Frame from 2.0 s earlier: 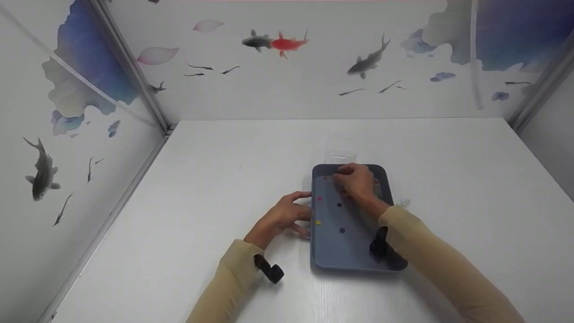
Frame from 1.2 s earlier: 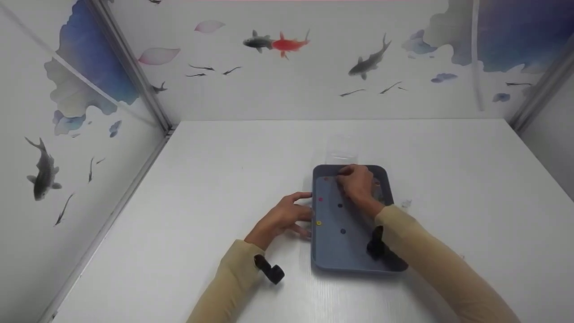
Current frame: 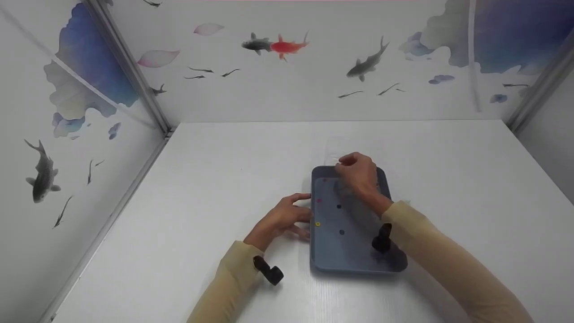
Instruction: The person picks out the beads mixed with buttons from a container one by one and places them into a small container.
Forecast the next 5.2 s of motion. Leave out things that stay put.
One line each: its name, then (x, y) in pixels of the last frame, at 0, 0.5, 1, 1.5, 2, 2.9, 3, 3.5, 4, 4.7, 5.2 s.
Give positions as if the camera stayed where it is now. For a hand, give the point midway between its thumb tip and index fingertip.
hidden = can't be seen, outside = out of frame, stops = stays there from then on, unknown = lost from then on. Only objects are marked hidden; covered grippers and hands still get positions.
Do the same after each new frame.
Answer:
small blue bead: (339, 163) (343, 152) (345, 146) (348, 142) (347, 145) (334, 154) stops
right hand: (343, 164) (347, 154) (349, 147) (352, 144) (352, 146) (359, 152) (359, 152) (360, 155) (363, 159) (385, 167) (394, 180)

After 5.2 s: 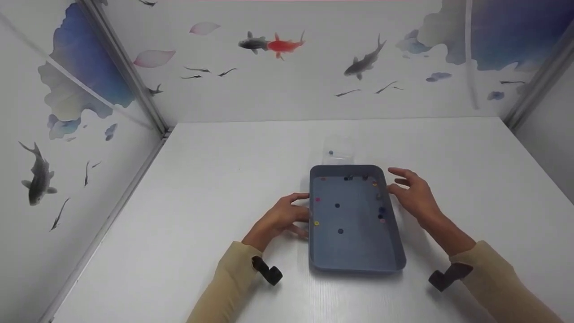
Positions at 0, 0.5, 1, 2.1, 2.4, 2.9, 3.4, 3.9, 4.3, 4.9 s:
left hand: (315, 204) (315, 205) (315, 205) (315, 204) (313, 202) (312, 196) (326, 191) (344, 179) (347, 175) (352, 175)
right hand: (392, 179) (392, 190) (391, 195) (385, 197) stops

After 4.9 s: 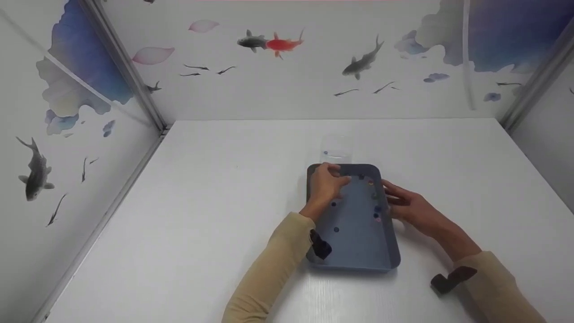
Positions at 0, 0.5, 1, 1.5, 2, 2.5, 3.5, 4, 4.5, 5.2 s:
left hand: (348, 174) (353, 175) (357, 178) (352, 177) (349, 178) (352, 180) (353, 177) (350, 174) (351, 170) (346, 156)

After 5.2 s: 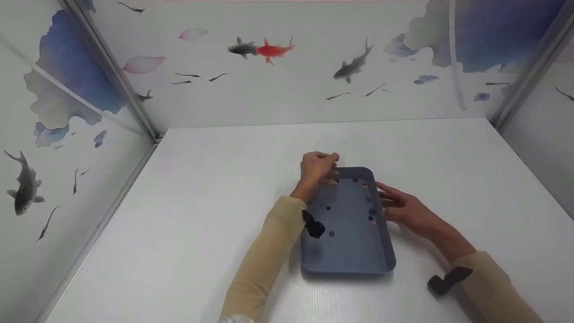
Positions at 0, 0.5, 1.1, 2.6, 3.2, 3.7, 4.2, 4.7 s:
small teal bead: (337, 159) (327, 150) (323, 154) (320, 161) stops
left hand: (339, 159) (329, 151) (327, 153) (350, 174) (356, 178) stops

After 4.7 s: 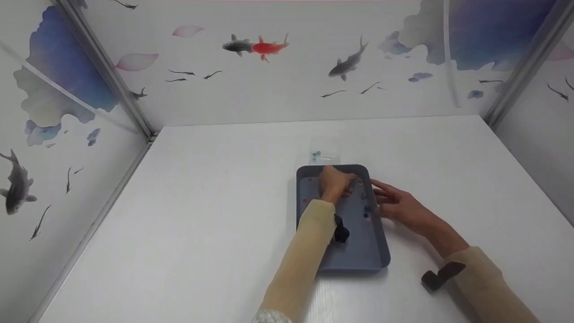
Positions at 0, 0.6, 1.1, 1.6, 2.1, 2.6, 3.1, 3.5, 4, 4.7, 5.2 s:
small green bead: hidden (353, 180) (355, 177) (354, 172) (352, 168) (345, 161) (333, 153) (329, 149) (325, 150) hidden hidden
left hand: (354, 177) (354, 179) (355, 178) (354, 176) (355, 170) (348, 162) (336, 153) (333, 148) (329, 148) (333, 151) (340, 156)

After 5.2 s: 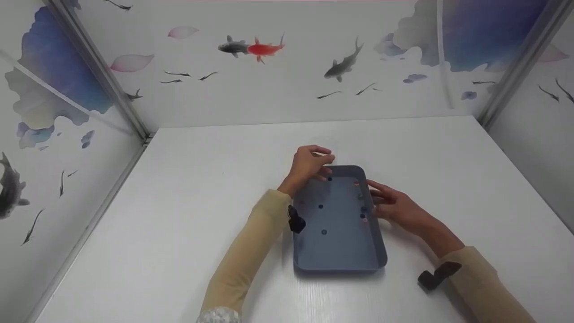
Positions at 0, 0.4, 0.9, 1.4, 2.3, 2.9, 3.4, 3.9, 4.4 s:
small pale blue bead: (361, 195) (361, 195) (361, 195) (361, 195) (361, 195) (359, 194) (359, 194) (357, 189) (357, 183)
left hand: (337, 156) (343, 163) (350, 173) (358, 185) (362, 192) (364, 197) (365, 198) (358, 193) (359, 183)

